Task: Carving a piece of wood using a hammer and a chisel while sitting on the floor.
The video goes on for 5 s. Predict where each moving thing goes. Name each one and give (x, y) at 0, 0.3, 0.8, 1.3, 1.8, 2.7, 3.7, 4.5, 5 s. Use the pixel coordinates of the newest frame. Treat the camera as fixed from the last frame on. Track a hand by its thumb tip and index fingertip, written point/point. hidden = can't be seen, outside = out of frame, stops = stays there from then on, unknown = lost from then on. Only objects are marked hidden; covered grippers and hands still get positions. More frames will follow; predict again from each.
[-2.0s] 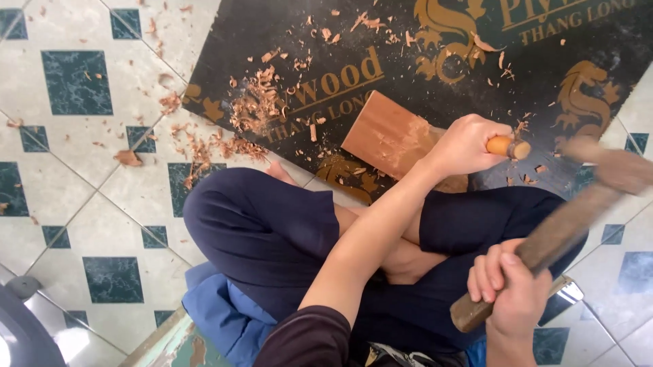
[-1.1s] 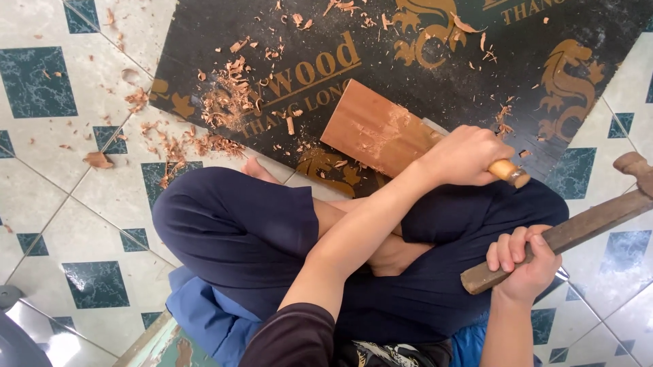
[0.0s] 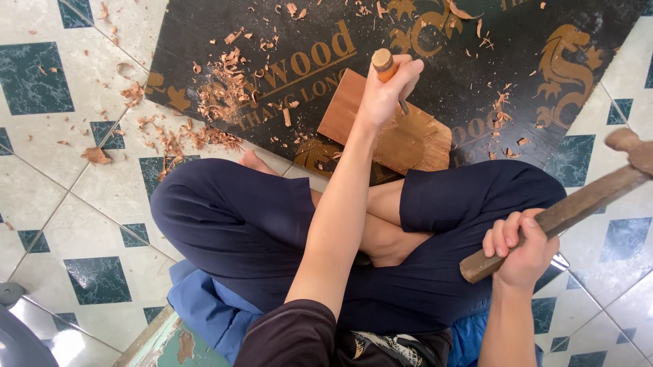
claw hammer with wooden handle: (576, 209) (520, 190) (533, 195) (425, 123) (458, 102) (475, 102) (458, 118) (464, 122) (455, 127)
chisel with orange handle: (391, 82) (375, 73) (372, 74) (384, 70) (396, 68) (396, 73) (400, 70) (410, 75) (405, 82)
left hand: (417, 65)/(398, 88) (393, 52)/(378, 74) (392, 56)/(376, 76) (412, 63)/(410, 73) (426, 64)/(414, 71) (422, 63)/(402, 82) (425, 69)/(425, 68) (434, 73)/(429, 82) (429, 75)/(425, 84)
right hand: (528, 219)/(524, 220) (475, 219)/(475, 221) (488, 212)/(485, 214) (421, 173)/(423, 189) (451, 145)/(462, 172) (472, 148)/(479, 176) (454, 164)/(470, 194) (469, 161)/(484, 195) (463, 164)/(479, 197)

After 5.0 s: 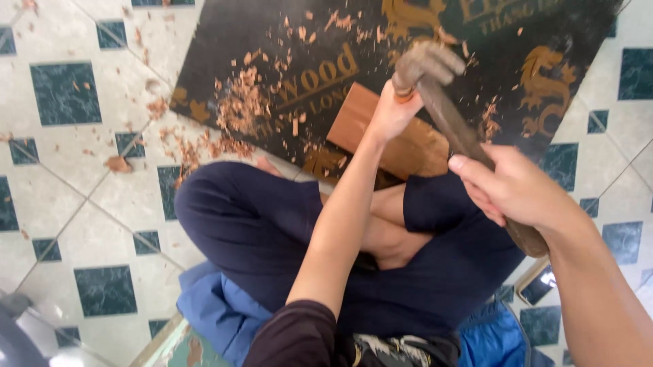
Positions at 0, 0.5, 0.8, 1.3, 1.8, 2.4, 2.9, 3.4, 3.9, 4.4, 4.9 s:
claw hammer with wooden handle: (451, 127) (455, 126) (499, 116) (499, 123) (499, 124) (453, 145) (465, 135) (477, 126) (523, 130) stops
chisel with orange handle: (403, 97) (405, 94) (410, 95) (399, 94) (400, 95) (401, 102) (406, 100) (403, 92) (385, 92) (388, 95) (383, 98)
left hand: (424, 90)/(421, 99) (433, 95)/(423, 91) (434, 92)/(415, 107) (425, 89)/(407, 104) (426, 90)/(408, 106) (429, 98)/(432, 85) (431, 105)/(417, 101) (428, 90)/(415, 106) (410, 81)/(398, 101) (413, 85)/(400, 105) (408, 83)/(396, 106)
right hand: (461, 160)/(477, 189) (464, 161)/(482, 192) (494, 160)/(502, 186) (496, 166)/(503, 188) (495, 166)/(504, 192) (461, 177)/(471, 201) (463, 171)/(474, 194) (473, 172)/(482, 193) (505, 170)/(502, 189) (510, 167)/(502, 183) (509, 163)/(504, 181)

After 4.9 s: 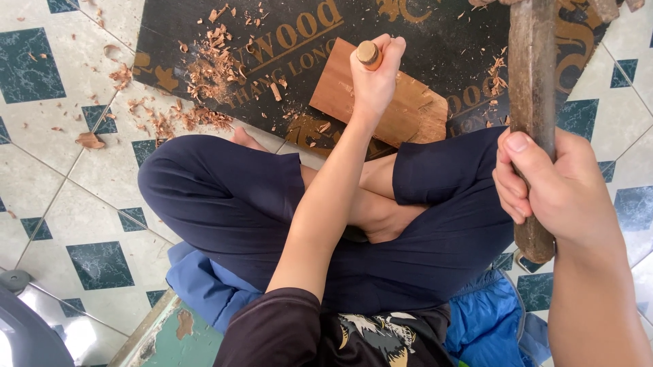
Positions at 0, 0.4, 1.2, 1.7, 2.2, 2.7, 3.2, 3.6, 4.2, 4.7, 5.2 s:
claw hammer with wooden handle: (533, 92) (533, 91) (546, 66) (540, 49) (534, 53) (530, 59) (437, 109) (454, 104) (415, 113) (567, 99) (563, 126)
chisel with orange handle: (371, 61) (401, 41) (368, 53) (362, 50) (364, 51) (386, 60) (380, 62) (380, 64) (363, 69) (348, 105) (380, 59)
left hand: (399, 41)/(386, 70) (422, 41)/(424, 37) (385, 24)/(385, 53) (379, 23)/(377, 54) (383, 23)/(381, 56) (410, 32)/(397, 66) (404, 54)/(404, 50) (402, 45)/(394, 64) (382, 61)/(373, 80) (355, 77)/(367, 96) (403, 34)/(392, 66)
right hand: (511, 137)/(504, 158) (512, 133)/(507, 157) (525, 101)/(513, 123) (532, 69)/(511, 93) (530, 72)/(507, 94) (524, 86)/(498, 110) (433, 154)/(427, 175) (438, 155)/(438, 181) (422, 148)/(428, 170) (557, 135)/(524, 154) (561, 151)/(524, 165)

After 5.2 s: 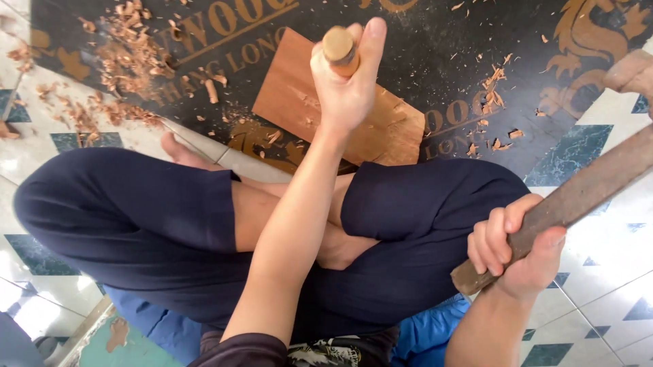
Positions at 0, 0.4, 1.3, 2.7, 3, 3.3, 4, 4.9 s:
claw hammer with wooden handle: (582, 194) (574, 203) (579, 192) (588, 193) (595, 179) (399, 181) (326, 223) (549, 176)
chisel with orange handle: (345, 61) (362, 26) (386, 26) (319, 52) (327, 74) (343, 75) (344, 83) (330, 91)
left hand: (379, 28)/(364, 71) (397, 8)/(387, 35) (427, 17)/(423, 24) (329, 20)/(342, 48) (344, 33)/(351, 69) (349, 21)/(376, 65) (339, 41)/(363, 81) (352, 58)/(363, 83)
right hand: (565, 234)/(516, 227) (563, 235)/(514, 230) (563, 230)/(514, 225) (572, 229)/(520, 220) (563, 217)/(516, 214) (388, 219)/(396, 227) (352, 267)/(373, 239) (512, 205)/(496, 223)

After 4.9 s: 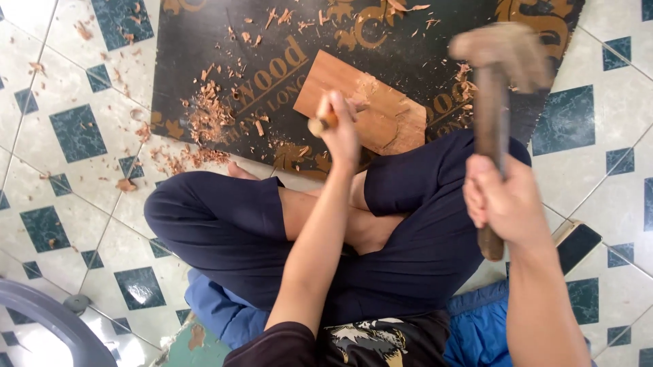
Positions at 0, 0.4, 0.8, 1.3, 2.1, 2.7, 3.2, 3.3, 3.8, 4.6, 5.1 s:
claw hammer with wooden handle: (492, 133) (536, 125) (533, 131) (518, 149) (459, 198) (435, 227) (424, 225) (408, 214) stops
chisel with orange handle: (332, 117) (315, 97) (314, 115) (387, 131) (366, 136) (367, 134) (369, 133) (369, 135) (367, 135) (365, 134) (365, 130)
reddish wood block: (362, 105) (359, 110) (352, 130) (331, 126) stops
left hand: (341, 94)/(352, 109) (325, 93)/(336, 71) (352, 123)/(337, 107) (397, 145)/(408, 121) (397, 135)/(377, 148) (387, 149)/(387, 145) (388, 148)/(382, 146) (388, 150)/(384, 146) (385, 148)/(379, 146) stops
right hand: (475, 161)/(472, 182) (537, 154)/(503, 172) (548, 158)/(502, 172) (533, 149)/(497, 164) (433, 228)/(425, 234) (390, 246)/(390, 252) (381, 242)/(380, 247) (376, 242)/(376, 247) (376, 239)/(376, 247) (372, 244)/(372, 250) (373, 239)/(371, 244)

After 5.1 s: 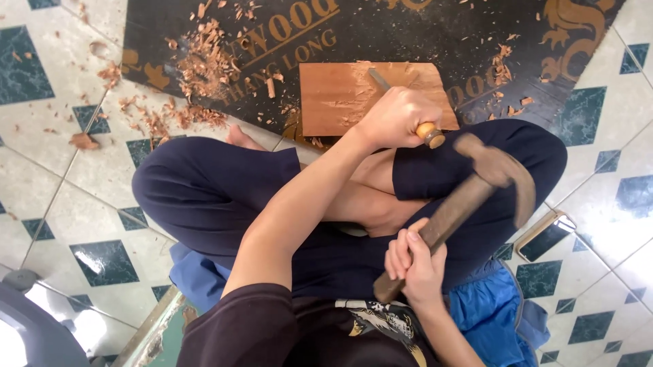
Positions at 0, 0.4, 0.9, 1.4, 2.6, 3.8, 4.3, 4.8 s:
claw hammer with wooden handle: (454, 212) (452, 209) (524, 198) (542, 181) (537, 187) (471, 215) (492, 218) (468, 203)
chisel with orange handle: (408, 110) (406, 108) (409, 111) (420, 118) (410, 108) (408, 105) (409, 101) (407, 99)
left hand: (427, 132)/(423, 130) (425, 130)/(421, 127) (432, 127)/(426, 126) (462, 118)/(435, 128) (458, 123)/(431, 121) (443, 110)/(433, 113) (448, 102)/(428, 113) (452, 99)/(434, 110)
right hand: (411, 236)/(410, 241) (411, 236)/(410, 238) (475, 219)/(472, 213) (493, 202)/(490, 204) (490, 205)/(485, 208) (418, 231)/(423, 244) (431, 228)/(433, 246) (426, 224)/(429, 240)

